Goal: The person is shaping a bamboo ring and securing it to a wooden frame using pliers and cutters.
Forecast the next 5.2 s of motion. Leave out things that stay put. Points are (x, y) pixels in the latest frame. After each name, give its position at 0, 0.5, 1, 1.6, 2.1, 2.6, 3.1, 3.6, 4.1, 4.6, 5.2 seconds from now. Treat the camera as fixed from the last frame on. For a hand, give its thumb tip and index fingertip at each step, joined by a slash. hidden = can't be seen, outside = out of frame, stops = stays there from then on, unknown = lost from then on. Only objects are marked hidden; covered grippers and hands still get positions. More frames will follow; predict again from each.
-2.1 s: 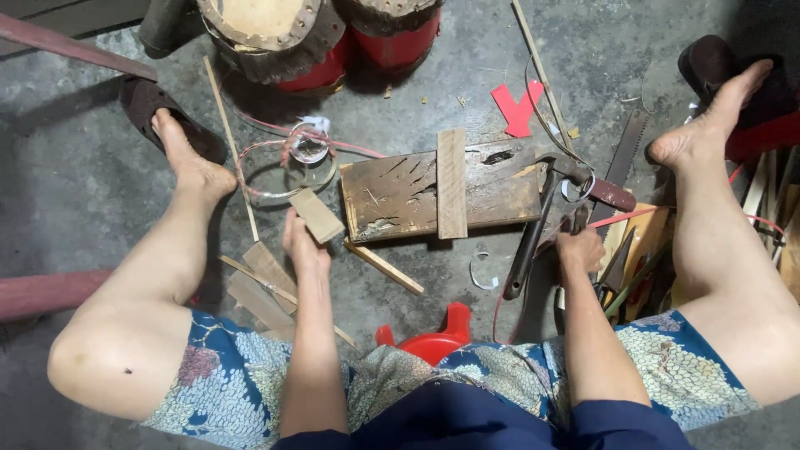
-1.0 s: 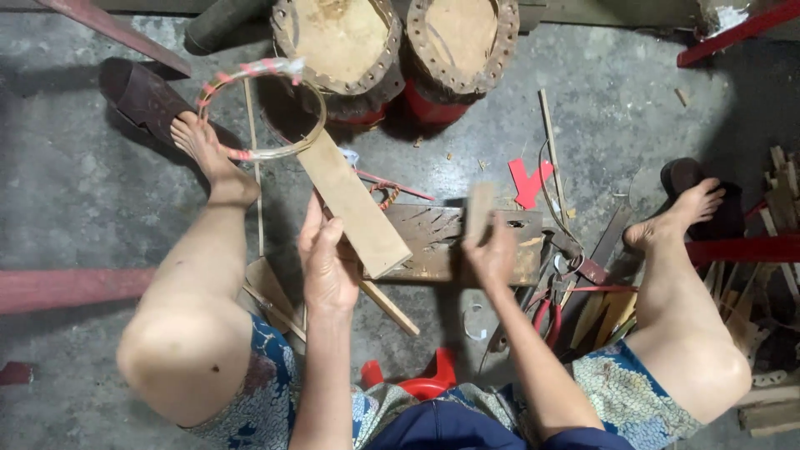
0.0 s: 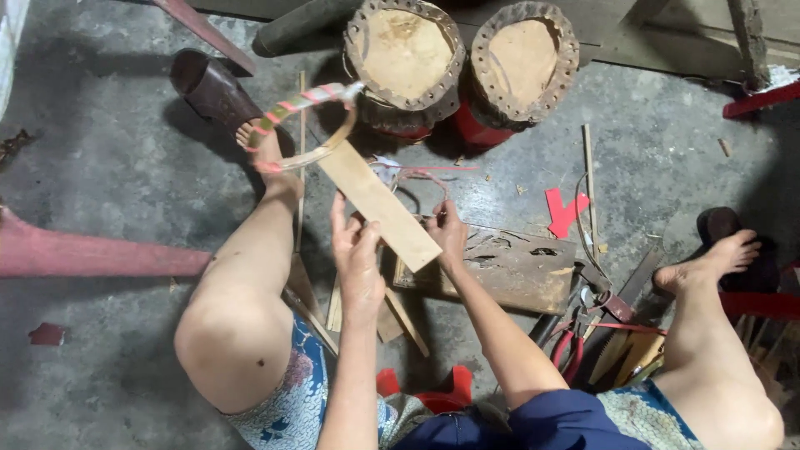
wooden slat with attached bamboo ring: (354, 181) (402, 182) (454, 198) (490, 249) (490, 245) (518, 241) stops
bamboo ring wrapped in red strips: (420, 198) (509, 222) (557, 291) (588, 324) (573, 323) (592, 333) (566, 306) (546, 292) (540, 286) (531, 295) (523, 278)
red-handled cutting pliers: (571, 340) (571, 340) (571, 340) (571, 340) (571, 340) (571, 340) (571, 340) (571, 340) (571, 340) (571, 340) (550, 333)
left hand: (381, 226)/(339, 193) (416, 227)/(382, 188) (451, 240)/(429, 201) (474, 275)/(470, 239) (473, 271)/(472, 249) (552, 309)/(548, 292) (529, 301)/(529, 285) (523, 293)/(526, 283) (539, 303)/(546, 295) (518, 288)/(516, 276) (514, 265)/(518, 258)
right hand: (428, 218)/(434, 214) (517, 247)/(525, 234) (556, 276)/(564, 266) (583, 296)/(587, 290) (570, 292)/(575, 285) (585, 294)/(590, 285) (562, 298)/(563, 293) (552, 300)/(550, 293) (568, 299)/(566, 280) (566, 300)/(577, 287) (532, 343)/(556, 349)

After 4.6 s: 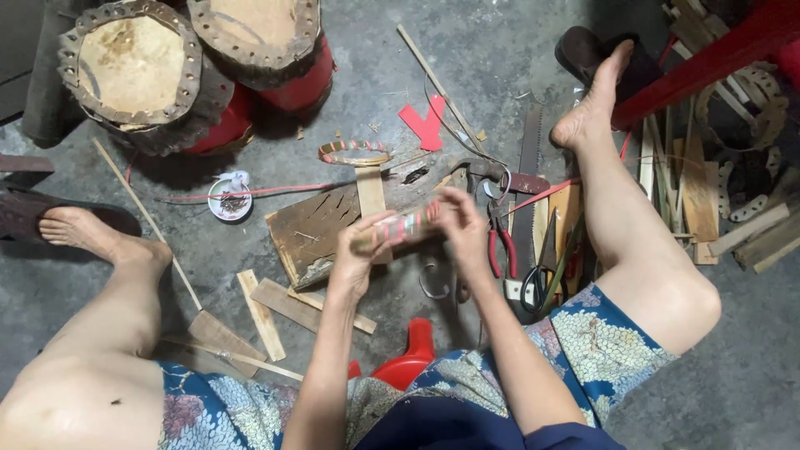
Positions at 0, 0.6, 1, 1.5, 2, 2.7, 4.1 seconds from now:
bamboo ring wrapped in red strips: (400, 228) (361, 222) (347, 210) (326, 188) (359, 215) (432, 250) (400, 206)
red-handled cutting pliers: (499, 240) (488, 238) (491, 201) (425, 242) (394, 252) (391, 238) (383, 236)
left hand: (388, 227)/(388, 215) (350, 213)/(359, 203) (344, 218)/(346, 209) (331, 214)/(337, 207) (344, 220)/(349, 208) (373, 242)/(381, 225) (369, 224)/(363, 204)
right hand: (439, 212)/(446, 193) (477, 255)/(501, 248) (503, 213)/(470, 198) (442, 282)/(413, 260) (416, 283)/(402, 266) (430, 250)/(449, 197) (425, 251)/(433, 220)

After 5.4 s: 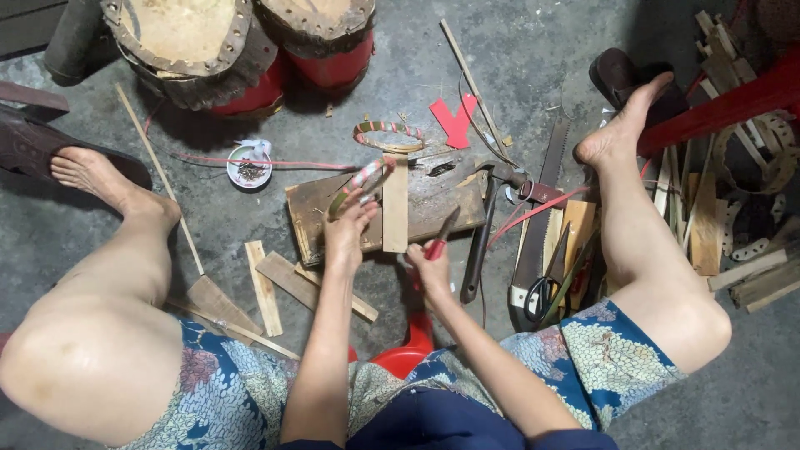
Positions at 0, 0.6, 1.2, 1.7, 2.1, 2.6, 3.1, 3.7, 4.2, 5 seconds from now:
wooden slat with attached bamboo ring: (395, 184) (396, 184) (404, 182) (404, 185) (403, 177) (404, 170) (400, 160) stops
bamboo ring wrapped in red strips: (360, 186) (352, 158) (379, 157) (378, 169) (414, 231) (415, 226) (426, 230) stops
red-handled cutting pliers: (439, 241) (448, 234) (451, 236) (451, 235) (456, 234) (459, 234) (462, 227) (462, 224) (463, 223) (484, 242)
left hand: (363, 200)/(355, 188) (352, 163)/(329, 137) (363, 166)/(354, 139) (371, 169)/(356, 148) (400, 221)/(401, 215) (402, 237)/(400, 233) (404, 234)/(405, 228) (403, 236)/(407, 228) (403, 234)/(408, 226) (407, 230)/(409, 226)
right hand: (412, 249)/(427, 248) (424, 242)/(436, 239) (424, 242)/(438, 239) (425, 241)/(439, 239) (431, 237)/(444, 237) (431, 241)/(442, 234) (435, 230)/(445, 227) (439, 221)/(447, 222) (441, 218)/(446, 219) (459, 247)/(471, 242)

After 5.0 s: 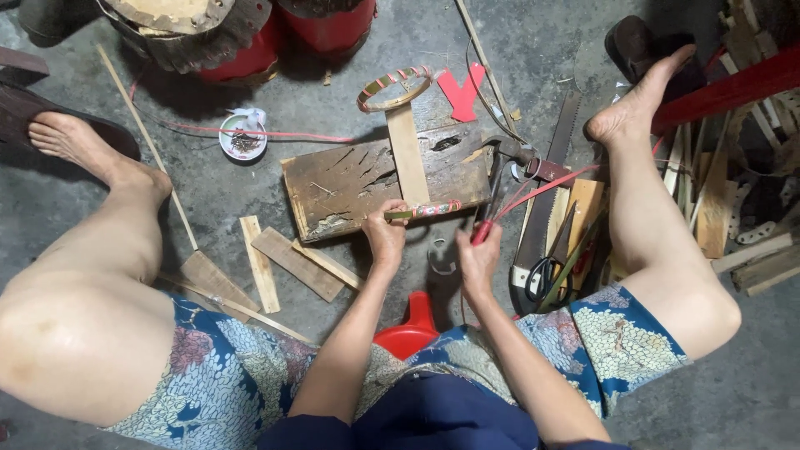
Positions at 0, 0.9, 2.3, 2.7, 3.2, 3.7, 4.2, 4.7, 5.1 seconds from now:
red-handled cutting pliers: (485, 222) (432, 218) (433, 219) (434, 218) (439, 215) (444, 241) (476, 349) (455, 312) (464, 293)
right hand: (459, 227)/(472, 223) (419, 239)/(445, 227) (422, 246)/(445, 231) (438, 249)/(447, 226) (446, 250)/(452, 209) (457, 266)/(449, 226) (504, 373)/(501, 368) (456, 330)/(433, 300) (479, 299)/(441, 283)

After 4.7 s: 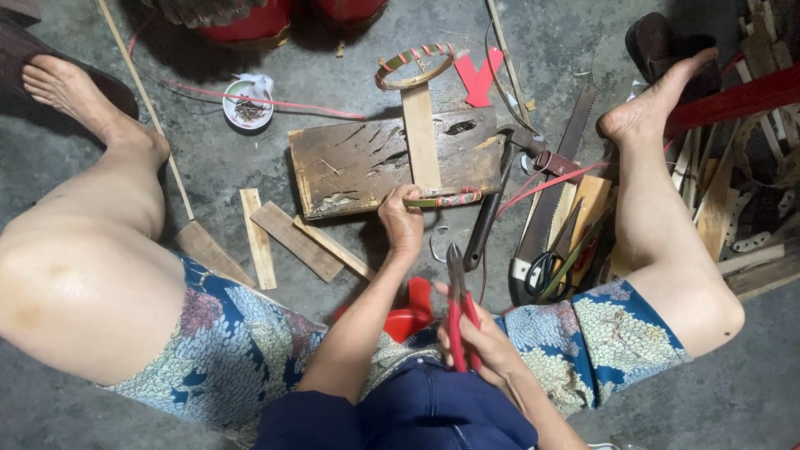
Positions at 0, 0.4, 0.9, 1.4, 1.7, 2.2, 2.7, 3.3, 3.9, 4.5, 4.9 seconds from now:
red-handled cutting pliers: (459, 300) (468, 282) (440, 218) (443, 214) (441, 217) (459, 214) (473, 267) (483, 190) (481, 189) (439, 247) (449, 235)
left hand: (415, 201)/(422, 191) (415, 198)/(420, 192) (417, 191)/(421, 195) (415, 191)/(420, 194) (415, 190)/(419, 193) (417, 190)/(420, 191) (415, 194)/(417, 196) (429, 201)/(401, 189) (430, 197)/(412, 194) (422, 197)/(420, 195) (424, 198)/(422, 196)
right hand: (459, 317)/(436, 287) (483, 289)/(444, 271) (439, 252)/(456, 213) (436, 248)/(455, 216) (438, 244)/(454, 219) (441, 237)/(461, 214) (454, 286)/(464, 267) (452, 197)/(470, 186) (451, 200)/(468, 187) (418, 265)/(425, 257) (436, 255)/(456, 229)

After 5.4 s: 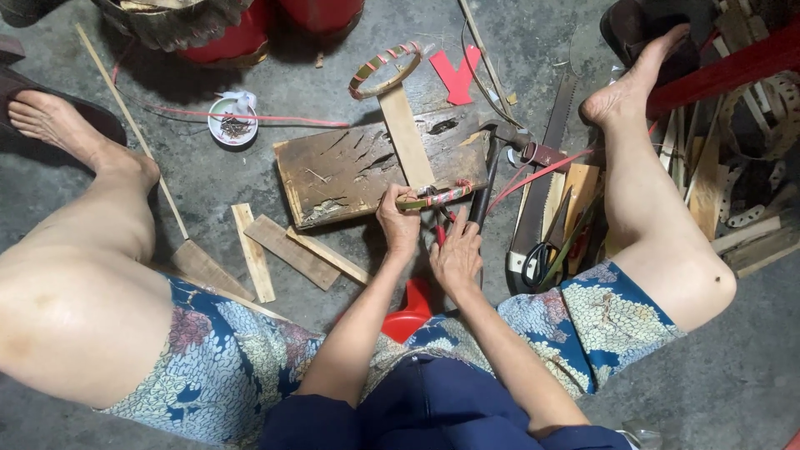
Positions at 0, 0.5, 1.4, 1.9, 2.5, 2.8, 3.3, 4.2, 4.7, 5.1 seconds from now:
right hand: (435, 248)/(463, 210) (433, 249)/(458, 219) (445, 224)/(447, 226) (449, 219)/(438, 220) (433, 242)/(425, 230) (437, 244)/(434, 244) (447, 256)/(473, 218) (433, 253)/(457, 218) (432, 252)/(449, 233) (435, 254)/(451, 229)

